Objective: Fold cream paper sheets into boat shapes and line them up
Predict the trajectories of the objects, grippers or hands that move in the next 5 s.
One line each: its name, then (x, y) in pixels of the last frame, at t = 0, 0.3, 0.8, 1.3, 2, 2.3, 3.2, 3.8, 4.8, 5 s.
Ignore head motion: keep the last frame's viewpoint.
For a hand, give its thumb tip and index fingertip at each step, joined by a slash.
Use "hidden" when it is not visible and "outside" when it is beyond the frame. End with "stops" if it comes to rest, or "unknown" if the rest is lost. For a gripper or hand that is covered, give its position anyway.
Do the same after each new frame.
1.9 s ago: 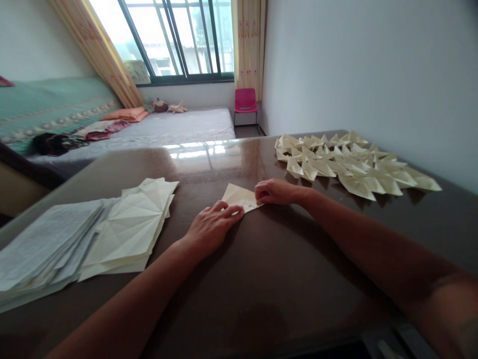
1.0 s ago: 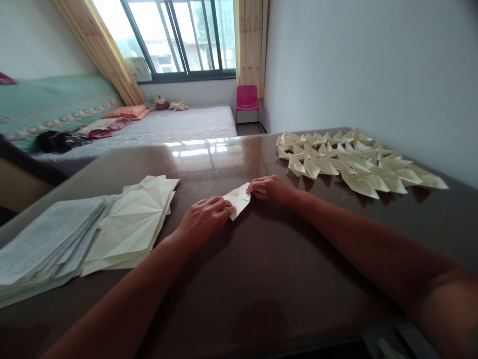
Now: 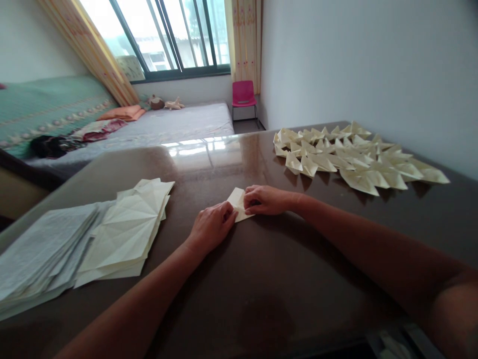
folded cream paper sheet: (239, 204) (238, 204) (238, 204) (237, 202) (239, 202) (238, 202) (248, 213) (240, 221) (236, 219) (237, 218)
left hand: (236, 213)/(229, 220) (235, 212)/(233, 209) (235, 210)/(234, 209) (246, 235)/(250, 214) (245, 226)/(253, 216) (233, 219)/(242, 215) (236, 225)/(241, 219) (235, 229)/(236, 227) (236, 236)/(233, 231) (237, 236)/(233, 231)
right hand: (247, 214)/(249, 213) (247, 213)/(249, 214) (247, 213)/(248, 214) (249, 215)/(250, 210) (244, 200)/(239, 192) (250, 202)/(254, 200) (243, 195)/(242, 197) (252, 224)/(248, 217) (250, 226)/(247, 225) (248, 225)/(250, 227)

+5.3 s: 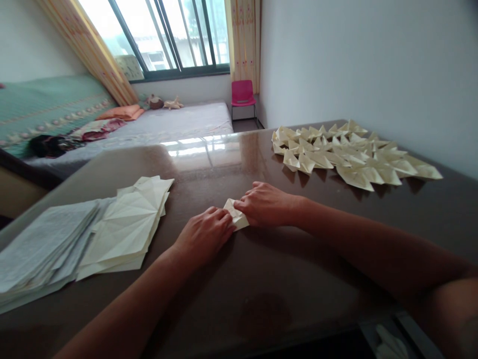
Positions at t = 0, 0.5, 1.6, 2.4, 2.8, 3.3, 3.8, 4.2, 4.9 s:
folded cream paper sheet: (235, 214) (239, 216) (240, 215) (236, 215) (237, 214) (231, 203) stops
left hand: (235, 227)/(229, 226) (227, 215)/(224, 221) (230, 228)/(241, 217) (215, 226)/(218, 230) (221, 216)/(224, 215) (226, 203)/(222, 201) (222, 212)/(229, 207) (225, 217)/(226, 221) (223, 202)/(220, 205)
right hand: (248, 215)/(243, 212) (249, 205)/(247, 209) (244, 210)/(243, 205) (244, 210)/(248, 202) (248, 206)/(240, 200) (232, 210)/(234, 194) (241, 204)/(239, 203) (253, 207)/(249, 209) (248, 199)/(250, 198)

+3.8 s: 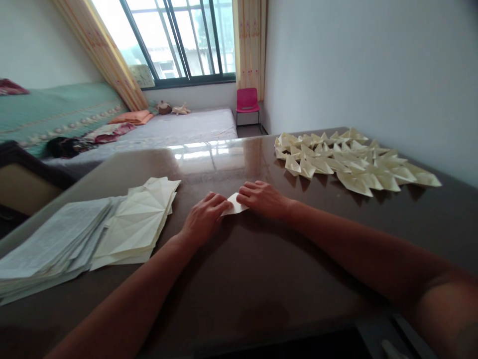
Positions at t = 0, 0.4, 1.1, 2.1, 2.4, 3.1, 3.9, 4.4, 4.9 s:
left hand: (226, 212)/(232, 208) (228, 217)/(229, 221) (227, 203)/(224, 206) (231, 217)/(245, 208) (226, 218)/(236, 210) (229, 211)/(233, 204) (233, 215)/(235, 213) (238, 212)/(241, 207) (241, 211)/(243, 206)
right hand: (243, 205)/(241, 204) (254, 208)/(251, 211) (251, 201)/(252, 200) (246, 208)/(245, 208) (256, 212)/(255, 215) (253, 206)/(252, 203) (250, 211)/(250, 202) (250, 205)/(247, 208) (248, 206)/(245, 205)

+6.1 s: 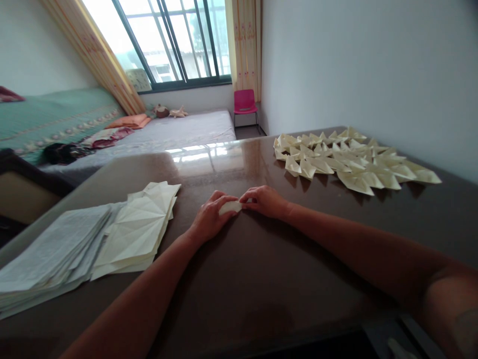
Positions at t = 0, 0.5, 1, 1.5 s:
folded cream paper sheet: (232, 207) (235, 202) (236, 203) (240, 217)
left hand: (234, 212)/(237, 200) (233, 210)/(237, 196) (237, 214)/(242, 215) (228, 222)/(236, 228)
right hand: (243, 206)/(241, 204) (244, 202)/(249, 207) (244, 209)/(252, 219) (245, 202)/(243, 197)

